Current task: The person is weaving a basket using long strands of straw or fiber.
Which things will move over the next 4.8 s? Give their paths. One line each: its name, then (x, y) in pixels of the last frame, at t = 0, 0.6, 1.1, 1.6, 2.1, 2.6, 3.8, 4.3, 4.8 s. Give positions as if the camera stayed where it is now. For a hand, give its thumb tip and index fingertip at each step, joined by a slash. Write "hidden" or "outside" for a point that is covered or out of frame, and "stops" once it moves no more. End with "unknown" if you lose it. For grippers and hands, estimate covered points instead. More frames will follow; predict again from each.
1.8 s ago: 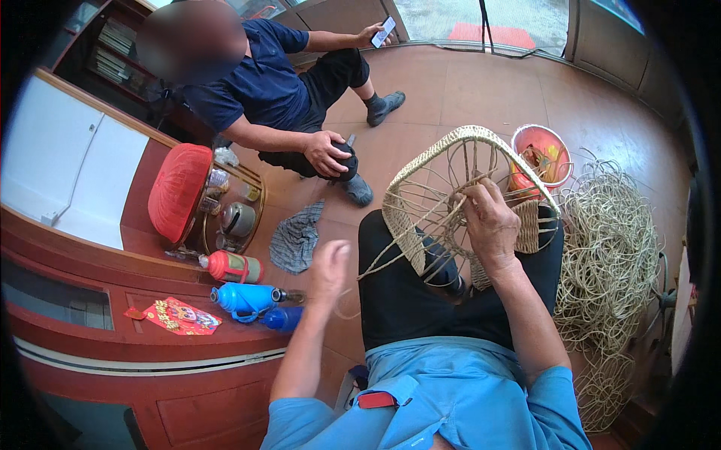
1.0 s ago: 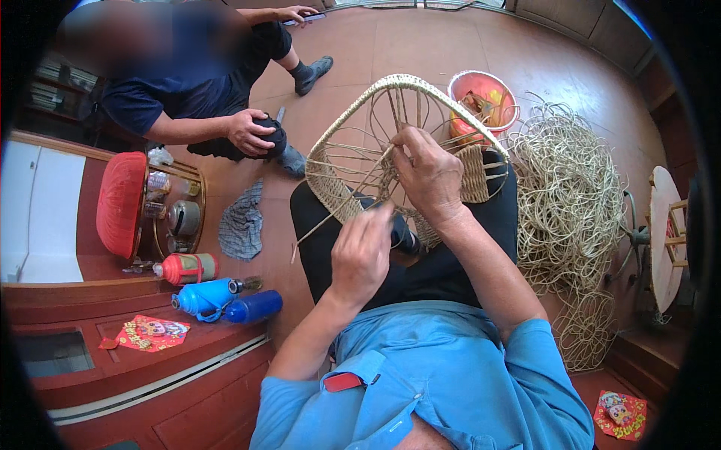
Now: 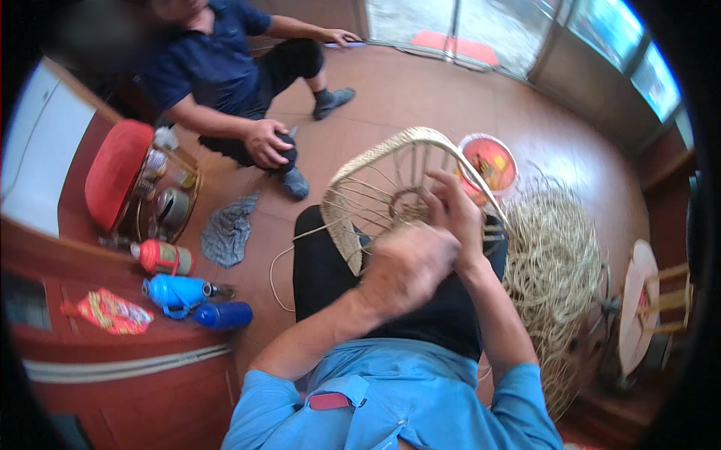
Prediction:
partly woven straw basket: (408, 202) (410, 211) (412, 212) (405, 207) (409, 206) (414, 208) (415, 206) (407, 208) (429, 206)
long straw strand: (310, 233) (332, 223) (335, 223) (325, 226) (388, 201) (470, 194) (456, 172) (501, 225) (491, 268)
left hand: (445, 255)/(453, 241) outside outside/(546, 448) outside (476, 330)/(487, 321) (418, 213)/(433, 201) (435, 208)/(436, 201) (439, 216)/(442, 209) (457, 216)/(462, 209)
right hand: (429, 195)/(431, 170) (467, 207)/(466, 195) (467, 209)/(465, 198) (450, 208)/(448, 199) (476, 207)/(474, 197) (516, 206)/(517, 196) (451, 208)/(464, 186) (565, 241)/(571, 228) (596, 313)/(599, 308)

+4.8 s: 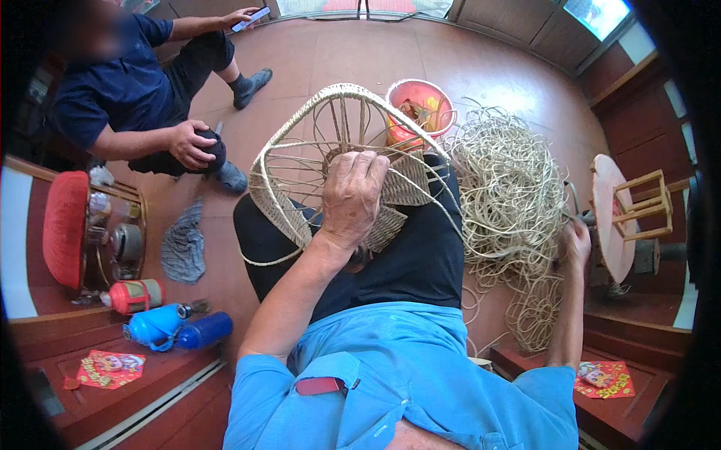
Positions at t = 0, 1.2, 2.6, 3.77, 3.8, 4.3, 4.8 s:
partly woven straw basket: (347, 169) (330, 170) (340, 168) (331, 175) (331, 176) (338, 171) (333, 168)
long straw strand: (445, 208) (444, 207) (421, 202) (394, 155) (394, 155) (460, 186) (429, 186)
left hand: (381, 169)/(383, 161) (363, 177)/(362, 168) (351, 164)/(349, 158) (359, 175)/(352, 168) (361, 174)/(354, 167) (370, 165)/(367, 162) (348, 166)/(348, 161)
right hand: (568, 224)/(570, 218) (580, 270)/(582, 266) (526, 236)/(527, 239) (365, 168)/(378, 134) (366, 169)/(381, 135) (542, 203)/(541, 196) (511, 224)/(515, 204)

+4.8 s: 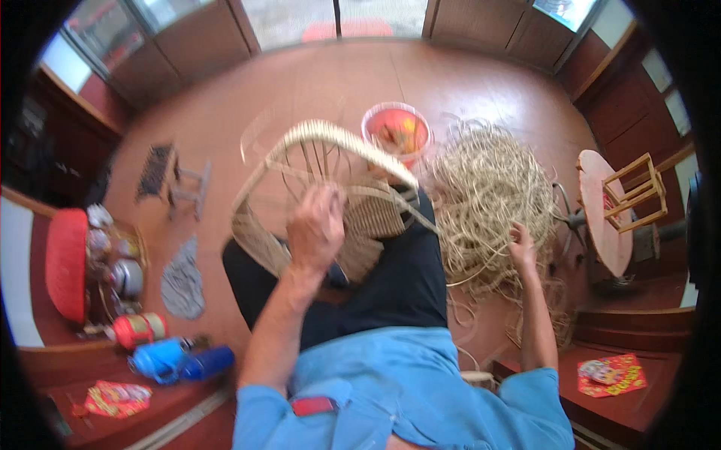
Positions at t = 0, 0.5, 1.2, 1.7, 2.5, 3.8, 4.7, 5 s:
long straw strand: (417, 214) (374, 190) (455, 260) (412, 229) (425, 213) (379, 181) (287, 175) (300, 184)
left hand: (338, 198)/(337, 193) (344, 196)/(339, 195) (348, 196)/(346, 194) (342, 189)/(337, 188) (339, 190)/(337, 187) (333, 183)/(335, 163) (257, 162)/(263, 156) (292, 180)/(282, 183)
right hand: (511, 243)/(515, 222) (397, 203)/(407, 200) (558, 320)/(558, 322) (472, 232)/(474, 219) (500, 245)/(500, 239) (337, 218)/(339, 200) (324, 231)/(311, 196) (322, 227)/(313, 194)

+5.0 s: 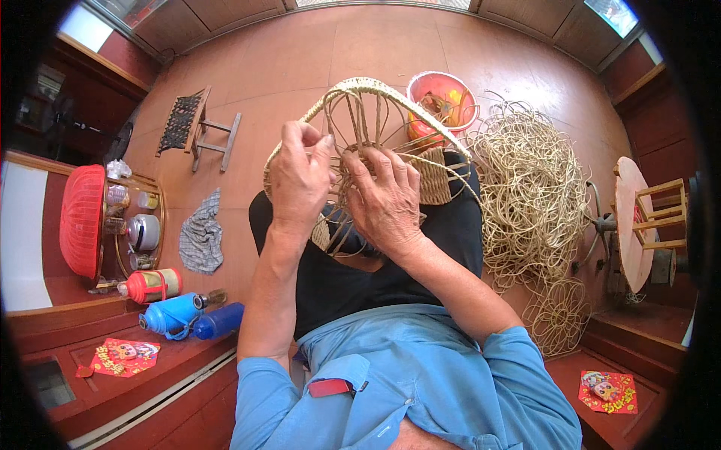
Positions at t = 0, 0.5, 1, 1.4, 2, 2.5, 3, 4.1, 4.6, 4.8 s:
long straw strand: (338, 141) (307, 162) (212, 225) (324, 158) (241, 211) (332, 213) (228, 211) (311, 137) (312, 122) (304, 155)
left hand: (330, 135)/(317, 138) (283, 176)/(283, 168) (111, 294)/(118, 296) (312, 171)/(304, 162) (136, 303)/(135, 311) (301, 198)/(293, 195) (171, 251)/(172, 262) (319, 162)/(312, 155) (319, 147)/(311, 141) (287, 176)/(285, 169)
right hand: (357, 190)/(351, 152) (351, 180)/(339, 154) (330, 178)/(327, 173) (348, 169)/(346, 160) (349, 168)/(347, 161) (349, 167)/(346, 158) (348, 161)/(357, 154) (347, 169)/(347, 160) (346, 169)/(346, 156) (339, 170)/(339, 158)

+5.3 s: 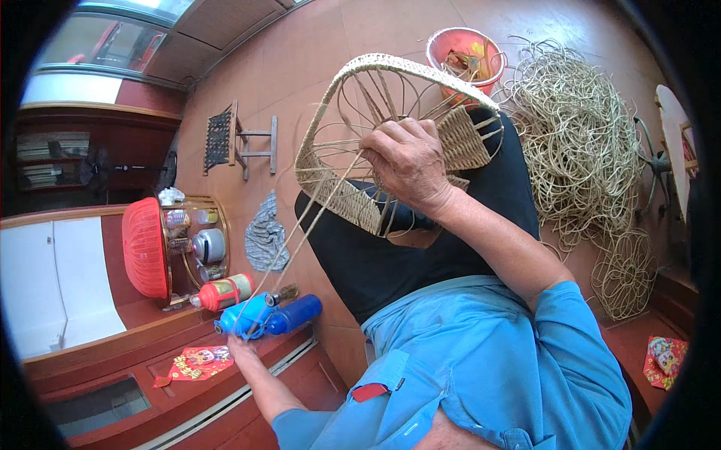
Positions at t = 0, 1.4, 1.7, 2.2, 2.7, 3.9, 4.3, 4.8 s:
partly woven straw basket: (394, 141) (383, 146) (376, 147) (387, 144) (383, 144) stops
long straw strand: (299, 231) (329, 241) (354, 210) (347, 191) (332, 161) (420, 96) (401, 87) (429, 116)
left hand: (214, 333)/(222, 327) (286, 282)/(285, 279) (330, 221)/(324, 217) (305, 246)/(307, 231) (373, 154)/(363, 131) (404, 124)/(396, 124) (408, 128)/(402, 130) (415, 132)/(412, 122)
right hand: (357, 152)/(361, 145) (370, 145)/(370, 138) (375, 141)/(373, 133) (364, 128)/(369, 119) (361, 120)/(365, 113) (439, 121)/(437, 93) (409, 114)/(405, 85) (435, 127)/(435, 106)

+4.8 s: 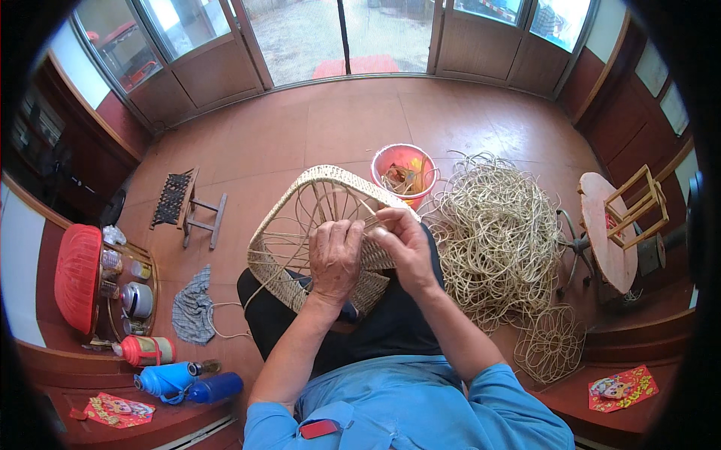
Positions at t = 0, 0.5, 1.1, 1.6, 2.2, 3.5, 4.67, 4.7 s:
partly woven straw basket: (329, 238) (345, 236) (328, 238) (327, 242) stops
long straw strand: (372, 223) (509, 266) (384, 251) (393, 210) (466, 249) (395, 202) (425, 213) (429, 214)
left hand: (358, 234)/(357, 226) (375, 238)/(377, 225) (352, 233)/(355, 225) (350, 233)/(351, 226) (352, 223)/(346, 220) (363, 226)/(356, 212) (351, 229)/(347, 225) (348, 228)/(344, 223)
right hand: (375, 232)/(378, 215) (631, 297)/(627, 294) (410, 238)/(407, 220) (451, 217)/(449, 215) (588, 349)/(583, 350) (440, 208)/(433, 194) (484, 223)/(478, 225) (500, 225)/(494, 226)

